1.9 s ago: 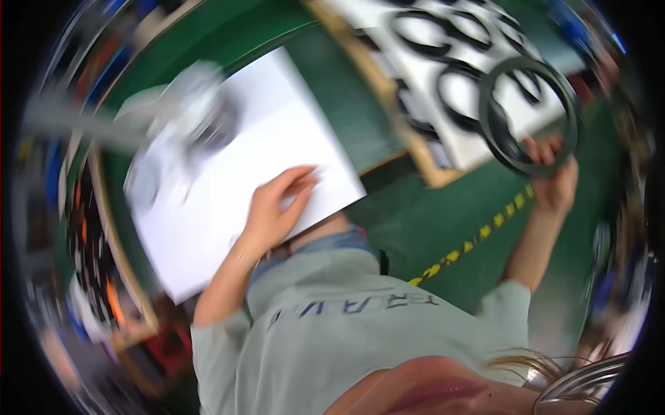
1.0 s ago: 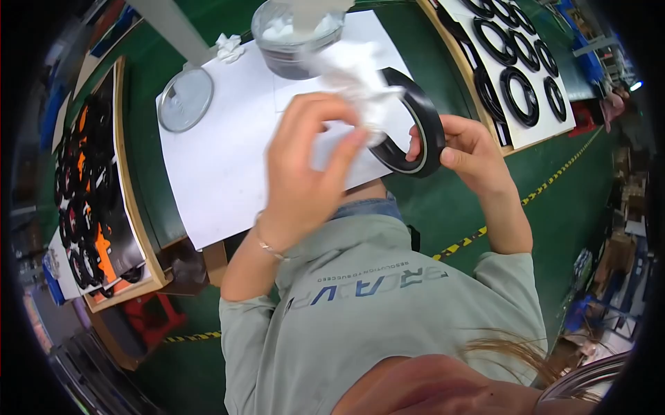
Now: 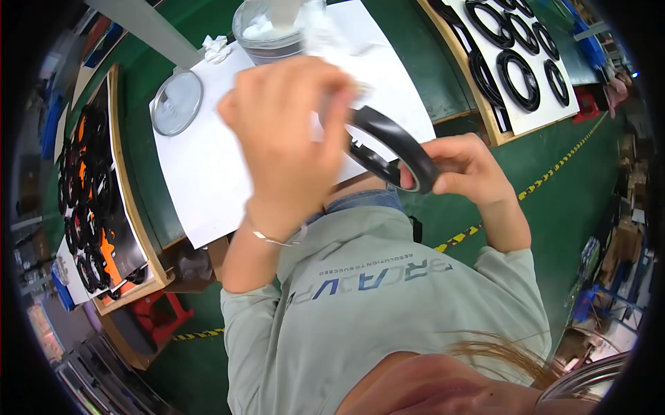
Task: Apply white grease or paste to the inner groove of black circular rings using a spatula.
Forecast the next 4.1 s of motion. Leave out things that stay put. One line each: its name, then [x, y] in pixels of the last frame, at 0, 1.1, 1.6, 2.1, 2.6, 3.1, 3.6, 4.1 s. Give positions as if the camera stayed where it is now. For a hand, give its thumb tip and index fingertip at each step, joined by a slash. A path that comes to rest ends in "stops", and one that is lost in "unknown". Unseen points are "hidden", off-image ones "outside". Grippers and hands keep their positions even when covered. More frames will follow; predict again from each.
black plastic ring: [382, 148] [592, 106] [572, 81] [562, 76] [571, 74] stops
black plastic ring: [523, 33] [523, 33] [523, 33] [523, 33] [525, 29] [530, 31] [542, 30] [542, 30]
crumpled white tissue: [335, 52] [232, 93] stops
left hand: [340, 92]/[334, 87] [379, 99]/[405, 89] [507, 105]/[516, 94] [509, 105]/[517, 99] [507, 108]/[516, 100] [507, 107]/[516, 100] [509, 101]/[512, 101] [507, 95]/[511, 94]
right hand: [440, 191]/[406, 154] [557, 126]/[559, 110] [547, 109]/[546, 94] [555, 114]/[552, 98] [524, 53]/[524, 42] [526, 55]/[525, 41] [491, 48]/[495, 38] [505, 51]/[506, 38]

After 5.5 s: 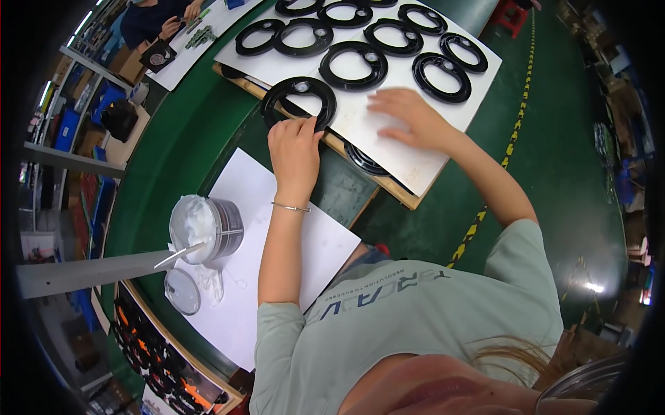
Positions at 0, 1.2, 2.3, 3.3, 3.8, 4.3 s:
black plastic ring: [299, 106] [323, 82] [348, 63] [351, 73] stops
black plastic ring: [353, 66] [400, 99] [399, 103] stops
left hand: [319, 132]/[313, 119] [335, 102]/[333, 91] [350, 91]/[350, 74] [376, 119]/[381, 101] [393, 143]/[399, 131] [397, 140]/[401, 130]
right hand: [382, 135]/[370, 105] [422, 132]/[413, 116] [456, 88]/[451, 71] [462, 94]/[459, 78] [449, 98]/[447, 85] [449, 91]/[445, 75]

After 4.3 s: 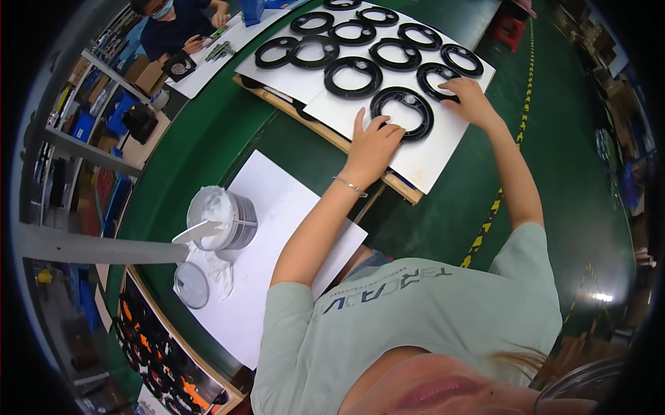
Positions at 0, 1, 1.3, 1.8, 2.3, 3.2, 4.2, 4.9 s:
black plastic ring: [401, 114] [413, 121] [413, 121] [413, 121] [413, 121] [413, 121] [413, 121] [407, 109]
left hand: [399, 144]/[402, 134] [336, 169]/[338, 156] [349, 171]/[347, 151] [356, 145]/[337, 123] [329, 115]/[318, 111] [325, 107]/[316, 97] [368, 111]/[368, 99] [357, 122]/[358, 99]
right hand: [445, 100]/[441, 86] [329, 80]/[328, 69] [330, 81]/[324, 69] [430, 89]/[435, 68] [465, 126]/[466, 121] [460, 127]/[468, 122] [464, 125]/[475, 124] [411, 132]/[410, 118]

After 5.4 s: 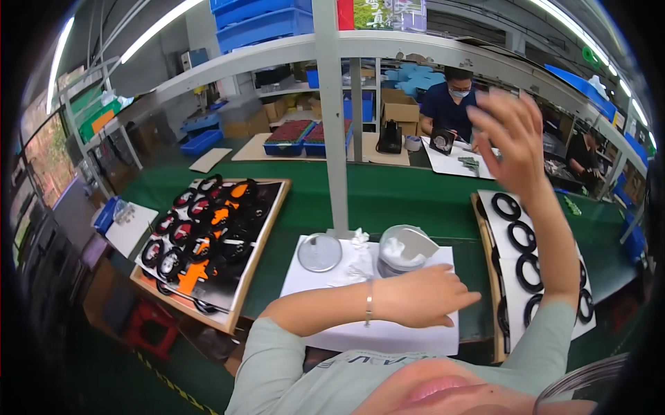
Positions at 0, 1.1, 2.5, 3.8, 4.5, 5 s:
white cardboard sheet: hidden [527, 200] [524, 221] [514, 212] stops
white cardboard sheet: hidden hidden hidden [476, 68] [525, 250] [537, 289]
left hand: [444, 326]/[472, 298] [457, 265]/[467, 226] [497, 237]/[494, 235] [545, 144]/[539, 125] [505, 270]/[506, 265] [510, 298]/[500, 303]
right hand: [489, 127]/[483, 108] [605, 175]/[613, 161] [550, 243]/[556, 254] [563, 126]/[559, 107] [617, 273]/[630, 266] [576, 315]/[585, 309]

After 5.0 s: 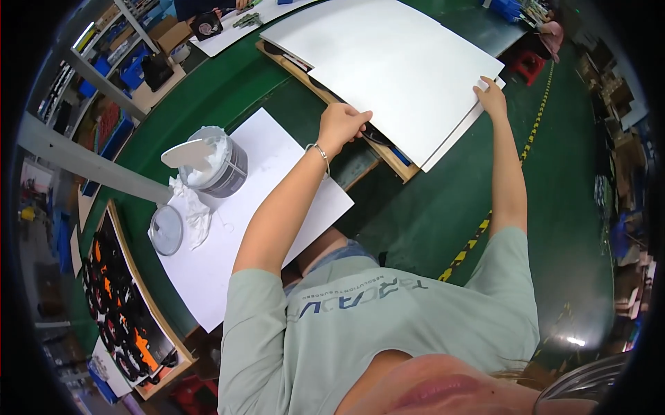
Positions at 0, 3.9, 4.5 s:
white cardboard sheet: [405, 83] [290, 124] [290, 124]
right hand: [475, 87]/[482, 77] [211, 216]/[239, 225] [197, 260]/[203, 259]

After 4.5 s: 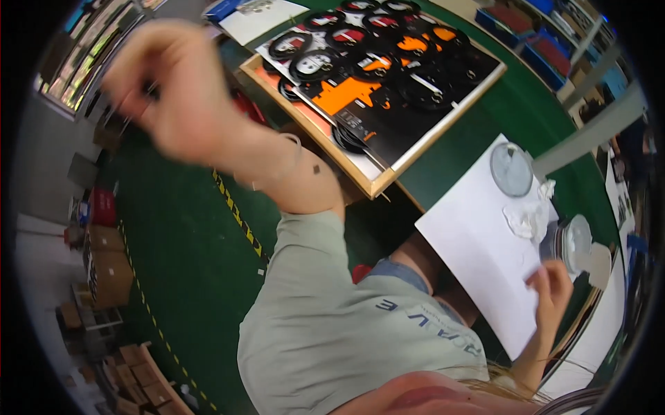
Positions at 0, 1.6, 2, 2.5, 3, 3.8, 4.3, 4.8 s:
black plastic ring: [315, 64] [315, 64] [333, 61] [475, 119] [513, 245] [524, 250] [534, 252] [533, 250]
white spatula: [594, 264] [594, 264] [594, 264] [592, 260] [587, 271] [595, 278] [562, 305] [573, 282]
left hand: [104, 87]/[102, 96] [306, 54]/[296, 54] [271, 56]/[275, 57] [281, 103]/[299, 85] [481, 245]/[487, 228] [514, 250]/[516, 226] [534, 252]/[537, 228] [526, 250]/[529, 225]
right hand: [542, 271]/[540, 275] [447, 255]/[444, 249] [610, 264]/[620, 254] [601, 250]/[602, 247] [601, 266]/[594, 268] [608, 285]/[602, 283] [563, 335]/[573, 327] [571, 308]/[578, 298]

